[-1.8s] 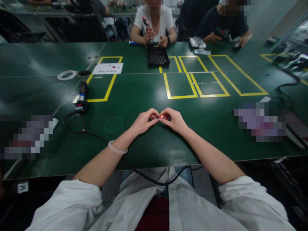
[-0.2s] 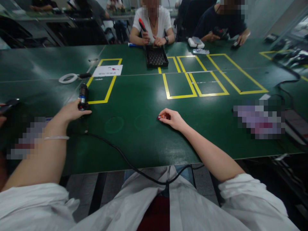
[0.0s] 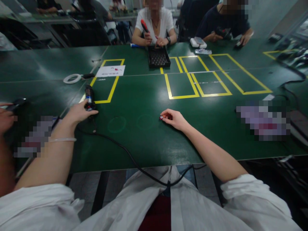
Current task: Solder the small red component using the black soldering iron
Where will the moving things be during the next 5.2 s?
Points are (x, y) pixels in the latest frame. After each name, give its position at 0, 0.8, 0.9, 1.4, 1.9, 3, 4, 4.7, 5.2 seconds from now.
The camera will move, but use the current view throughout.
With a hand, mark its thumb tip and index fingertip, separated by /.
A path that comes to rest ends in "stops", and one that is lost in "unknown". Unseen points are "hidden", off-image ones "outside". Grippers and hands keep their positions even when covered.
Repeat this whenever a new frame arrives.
black corded soldering iron: (89, 98) (156, 102) (157, 103) (157, 104) (158, 103) (113, 97) (91, 95) stops
small red component: (161, 117) (163, 115) (163, 115) (159, 117) (157, 117) hidden (122, 97) (160, 117) (160, 116)
left hand: (100, 108)/(90, 102) (158, 121)/(157, 104) (158, 122)/(158, 106) (158, 124)/(158, 107) (160, 120)/(158, 107) (115, 108)/(112, 101) (129, 100)/(130, 98) (161, 119)/(162, 106) (159, 120)/(158, 112)

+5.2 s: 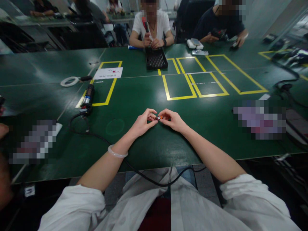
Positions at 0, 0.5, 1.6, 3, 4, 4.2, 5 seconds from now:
black corded soldering iron: (88, 98) (88, 98) (88, 98) (101, 100) (154, 106) stops
left hand: (158, 122)/(157, 114) (158, 120)/(158, 119) (158, 120)/(157, 118) (110, 113)/(103, 109) (157, 123)/(154, 111) (157, 123)/(154, 111) (159, 120)/(153, 109)

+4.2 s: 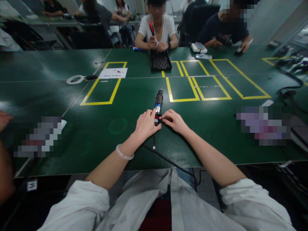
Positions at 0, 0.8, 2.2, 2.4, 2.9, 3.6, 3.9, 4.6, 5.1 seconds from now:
black corded soldering iron: (158, 107) (159, 106) (93, 96) stops
small red component: (160, 119) (160, 118) hidden (90, 106) (131, 99) (162, 118) stops
left hand: (160, 124)/(157, 112) (162, 121)/(157, 110) (97, 107)/(87, 101) (95, 106)/(86, 103) (131, 102)/(132, 99) (160, 118)/(163, 107) (161, 121)/(162, 114) (163, 120)/(162, 118) (162, 119)/(162, 117)

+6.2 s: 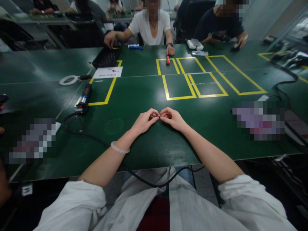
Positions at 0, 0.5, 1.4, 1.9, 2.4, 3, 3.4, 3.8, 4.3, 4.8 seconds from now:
black corded soldering iron: (84, 98) (84, 98) (84, 98) (84, 98) (84, 98) (84, 98) (84, 98) (84, 98) (85, 98) (118, 100)
left hand: (159, 118)/(159, 116) (159, 117)/(159, 118) (159, 118)/(158, 114) (159, 119)/(159, 116) (159, 118)/(159, 116) (158, 117)/(158, 115) (158, 117)/(159, 115) (124, 100)/(123, 95) (95, 107)/(83, 105) (127, 114)/(121, 106)

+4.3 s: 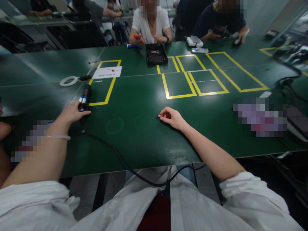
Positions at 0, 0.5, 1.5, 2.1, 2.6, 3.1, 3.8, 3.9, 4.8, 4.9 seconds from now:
black corded soldering iron: (85, 98) (118, 100) (156, 104) (156, 103) (154, 103) (110, 99) (80, 97) stops
small red component: (159, 116) (159, 116) (159, 115) (160, 116) (154, 116) (108, 112) (80, 109) (76, 108) (158, 117) (158, 116)
left hand: (95, 108)/(83, 106) (127, 114)/(121, 106) (160, 121)/(157, 108) (161, 118)/(155, 106) (157, 117)/(152, 104) (115, 112)/(105, 103) (84, 110)/(75, 108) (81, 108)/(74, 109) (159, 115)/(161, 110) (157, 113)/(159, 113)
right hand: (161, 119)/(161, 116) (161, 119)/(161, 115) (162, 116)/(160, 116) (164, 114)/(163, 114) (165, 113)/(164, 114) (165, 114)/(164, 115) (164, 114)/(164, 115) (164, 114)/(163, 115) (159, 119)/(159, 116) (159, 118)/(160, 115)

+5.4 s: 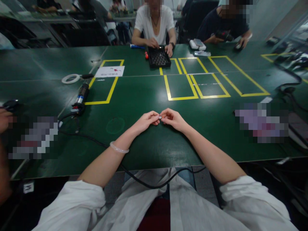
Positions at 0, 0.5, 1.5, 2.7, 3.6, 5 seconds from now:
black corded soldering iron: (81, 98) (81, 98) (81, 98) (81, 98) (84, 97) (161, 104)
left hand: (160, 117)/(159, 119) (161, 120)/(159, 116) (161, 121)/(161, 115) (135, 105)/(136, 103) (92, 112)/(82, 106) (163, 123)/(159, 109)

